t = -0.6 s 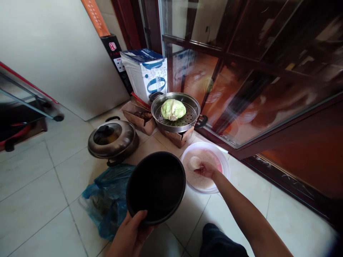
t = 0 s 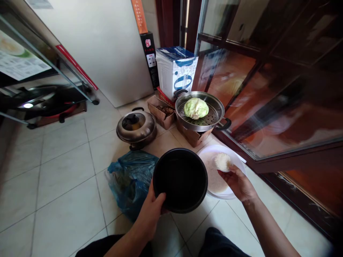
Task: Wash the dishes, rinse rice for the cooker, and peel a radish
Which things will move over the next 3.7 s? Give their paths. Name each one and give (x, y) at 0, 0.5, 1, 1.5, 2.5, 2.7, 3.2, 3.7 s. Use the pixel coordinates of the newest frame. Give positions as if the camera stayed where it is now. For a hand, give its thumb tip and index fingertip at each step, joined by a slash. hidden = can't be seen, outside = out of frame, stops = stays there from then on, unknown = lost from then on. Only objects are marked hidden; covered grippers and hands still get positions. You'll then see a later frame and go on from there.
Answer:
clear plastic measuring cup: (222, 163) (189, 175) (215, 163) (220, 164) (213, 170) (218, 160) (216, 164) (214, 168)
right hand: (228, 165)/(226, 162) (196, 185)/(198, 176) (212, 174)/(227, 161) (218, 167)/(225, 158) (215, 164)/(217, 163) (222, 165)/(226, 159) (218, 176)/(226, 166) (242, 153)/(241, 152)

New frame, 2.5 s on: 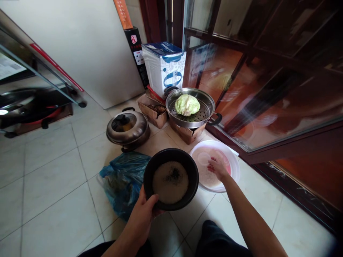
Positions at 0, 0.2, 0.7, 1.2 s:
clear plastic measuring cup: (208, 165) (211, 155) (209, 159) (208, 163)
right hand: (209, 159)/(211, 158) (215, 159)/(218, 154) (211, 171)/(218, 160) (234, 147)/(234, 145)

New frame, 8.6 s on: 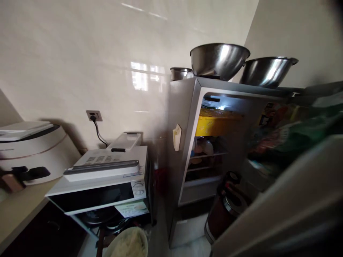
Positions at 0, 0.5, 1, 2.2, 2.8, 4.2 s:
silver fridge door with magnets: hidden (231, 146) (179, 180) hidden hidden hidden

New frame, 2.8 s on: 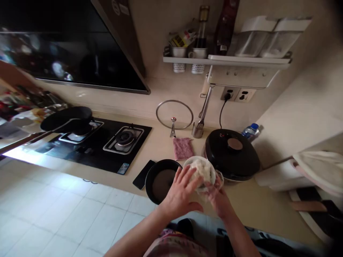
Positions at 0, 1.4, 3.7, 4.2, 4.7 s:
black rice cooker inner pot: (162, 181) (162, 181) hidden outside outside
white bowl of cooked rice: (199, 173) (158, 145) hidden hidden hidden
clear plastic wrap: (208, 183) (126, 153) hidden hidden hidden
left hand: (201, 201)/(200, 174) (121, 158)/(124, 155) unknown
right hand: (207, 183)/(210, 172) (162, 146)/(164, 143) unknown

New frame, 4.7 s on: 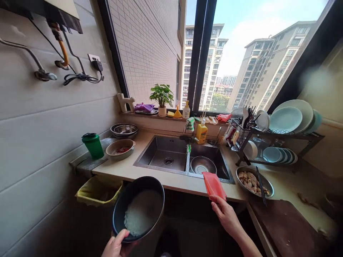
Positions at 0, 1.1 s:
black rice cooker inner pot: (139, 208) (178, 142)
left hand: (133, 217)/(131, 219) (173, 145)/(172, 144)
right hand: (211, 202)/(209, 198) (194, 138)/(193, 138)

